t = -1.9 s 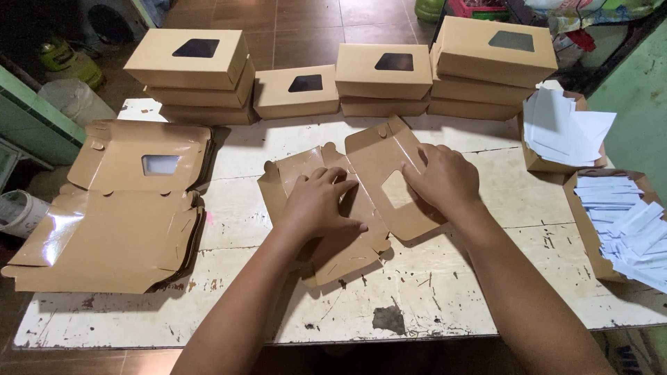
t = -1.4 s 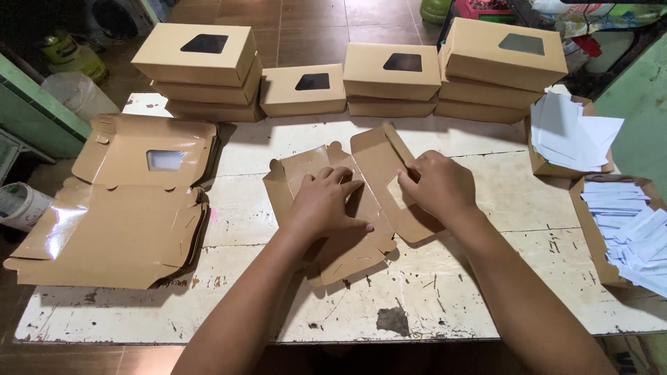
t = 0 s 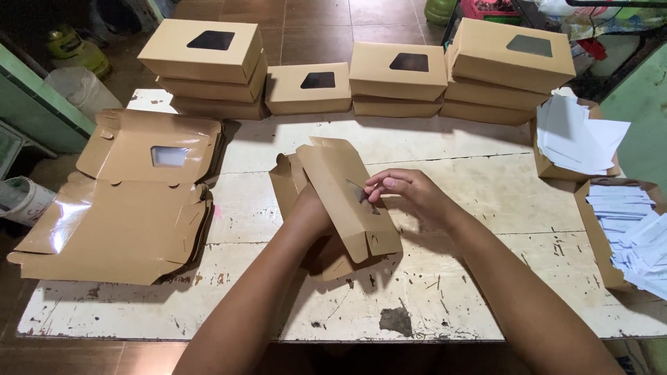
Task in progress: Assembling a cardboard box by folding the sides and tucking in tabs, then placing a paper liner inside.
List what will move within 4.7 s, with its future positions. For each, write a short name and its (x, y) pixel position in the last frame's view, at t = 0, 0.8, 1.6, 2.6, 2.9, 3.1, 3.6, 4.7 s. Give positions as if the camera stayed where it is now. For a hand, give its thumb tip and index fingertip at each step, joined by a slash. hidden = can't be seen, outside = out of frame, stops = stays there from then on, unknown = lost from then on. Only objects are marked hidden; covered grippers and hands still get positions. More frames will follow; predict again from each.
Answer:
brown cardboard box with window: (339, 208) (353, 212) (353, 204) (343, 210) (342, 208) (337, 201) (329, 207) (327, 207)
left hand: (368, 222)/(353, 191) (360, 225)/(347, 205) (361, 245)/(357, 214) (386, 215)/(376, 187) (394, 185)/(382, 163) (385, 168)/(389, 143) (380, 165)/(380, 164) (382, 171)/(387, 167)
right hand: (383, 182)/(363, 185) (458, 128)/(431, 133) (395, 192)/(405, 164) (421, 164)/(420, 170) (420, 167)/(416, 171) (414, 168)/(408, 167) (406, 175)/(400, 168) (417, 159)/(401, 166)

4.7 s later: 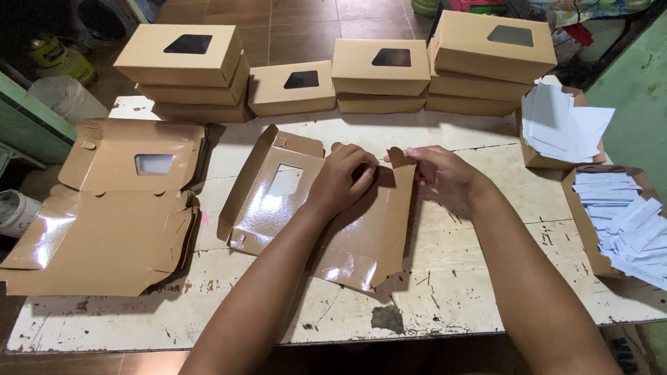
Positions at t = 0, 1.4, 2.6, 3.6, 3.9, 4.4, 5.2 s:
brown cardboard box with window: (318, 208) (329, 212) (315, 208) (341, 200) (345, 190) (327, 191) (311, 181)
left hand: (371, 169)/(376, 165) (389, 184)/(393, 184) (373, 170)/(380, 165) (397, 252)/(416, 193) (400, 257)/(400, 240) (367, 200)/(370, 198) (362, 219)/(359, 200)
right hand: (405, 156)/(390, 164) (399, 184)/(404, 186) (386, 158)/(390, 166) (410, 153)/(407, 156) (410, 156)/(408, 161) (384, 168)/(382, 164) (383, 218)/(391, 215)

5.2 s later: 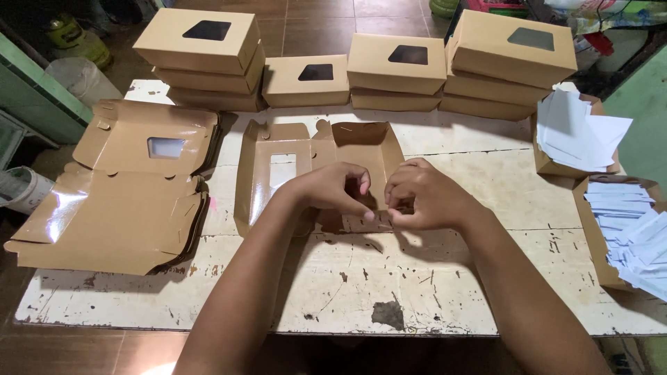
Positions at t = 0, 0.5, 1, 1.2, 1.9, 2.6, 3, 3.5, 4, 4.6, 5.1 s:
brown cardboard box with window: (318, 175) (317, 173) (312, 170) (312, 171) (313, 175) (312, 175) (309, 172) (307, 171) (306, 172) (310, 176) (337, 163)
left hand: (367, 216)/(365, 197) (361, 187)/(362, 182) (354, 181)/(359, 179) (357, 182)/(361, 183) (366, 189)/(369, 192) (366, 189)/(369, 186) (370, 195)/(375, 188) (368, 198)/(376, 192) (365, 204)/(375, 199) (363, 215)/(370, 193) (373, 179)/(363, 179)
right hand: (388, 216)/(396, 214) (391, 182)/(399, 188) (397, 181)/(400, 184) (392, 181)/(398, 190) (384, 198)/(395, 201) (397, 202)/(397, 178) (387, 199)/(393, 179) (387, 204)/(385, 187) (385, 207)/(385, 196) (368, 224)/(370, 211) (369, 224)/(379, 223)

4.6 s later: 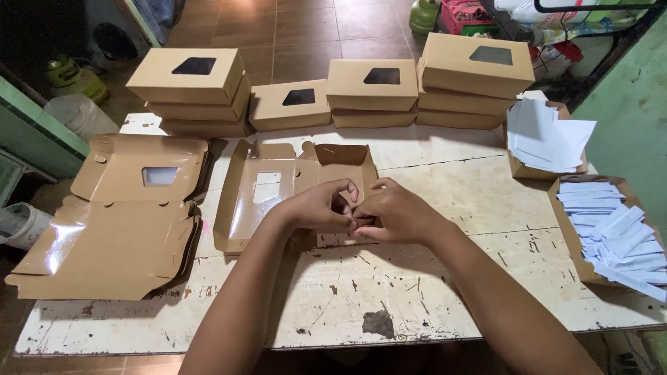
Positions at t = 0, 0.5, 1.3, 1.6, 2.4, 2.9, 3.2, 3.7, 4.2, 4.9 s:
brown cardboard box with window: (297, 193) (321, 180) (309, 204) (311, 205) (331, 187) (359, 195) (356, 192) (365, 198) (368, 219) (304, 202)
left hand: (350, 227)/(355, 206) (353, 192)/(345, 193) (279, 244)/(293, 225) (294, 250)/(294, 232) (318, 233)/(329, 245) (325, 241)/(323, 206) (324, 242)/(321, 207) (323, 244)/(319, 209) (335, 248)/(331, 215) (261, 216)/(278, 220)
right hand: (355, 235)/(356, 223) (355, 235)/(365, 234) (353, 262)/(353, 263) (342, 258)/(344, 267) (346, 246)/(337, 249) (339, 241)/(335, 246) (341, 240)/(335, 246) (330, 246)/(330, 249) (334, 239)/(334, 234) (375, 172)/(363, 181)

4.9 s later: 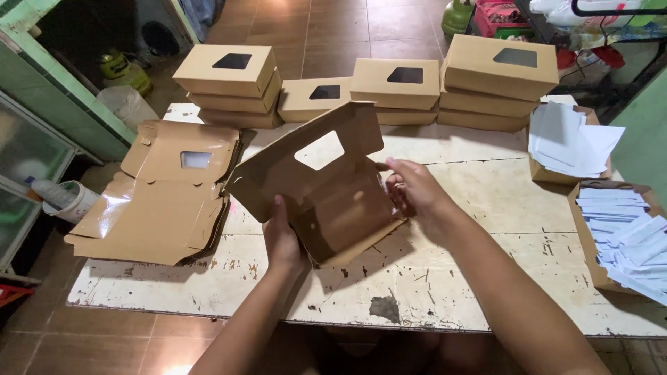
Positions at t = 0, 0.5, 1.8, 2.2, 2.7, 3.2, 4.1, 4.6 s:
brown cardboard box with window: (321, 187) (319, 183) (317, 167) (327, 152) (328, 151) (331, 148) (349, 150) (363, 150)
left hand: (281, 199)/(296, 204) (275, 181)/(288, 187) (371, 190)/(357, 173) (365, 198)/(356, 194) (364, 194)/(357, 195) (366, 195)/(357, 196) (367, 203)/(360, 191) (369, 229)/(373, 193)
right hand: (388, 162)/(377, 171) (379, 175)/(369, 172) (376, 179)/(364, 167) (367, 186)/(360, 173) (365, 182)/(375, 181) (369, 188)/(360, 174) (381, 178)/(377, 201) (402, 158)/(403, 188)

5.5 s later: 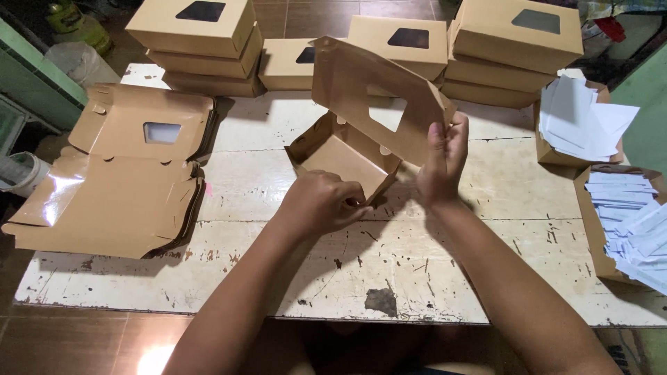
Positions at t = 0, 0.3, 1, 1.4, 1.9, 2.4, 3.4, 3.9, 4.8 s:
brown cardboard box with window: (365, 127) (363, 129) (307, 154) (304, 149) (309, 155) (303, 171) (306, 167) (361, 162) (373, 168)
left hand: (361, 212)/(357, 205) (378, 218)/(367, 191) (359, 179)/(349, 177) (355, 169)/(347, 164) (364, 175)/(362, 178) (361, 178)/(361, 178) (363, 185)/(372, 177) (290, 139)/(267, 113) (325, 148)/(313, 146)
right hand: (441, 128)/(438, 121) (447, 127)/(440, 125) (383, 166)/(383, 163) (373, 164)/(378, 167) (374, 170)/(380, 168) (371, 170)/(376, 167) (369, 178)/(394, 158) (436, 132)/(450, 121) (376, 179)/(384, 180)

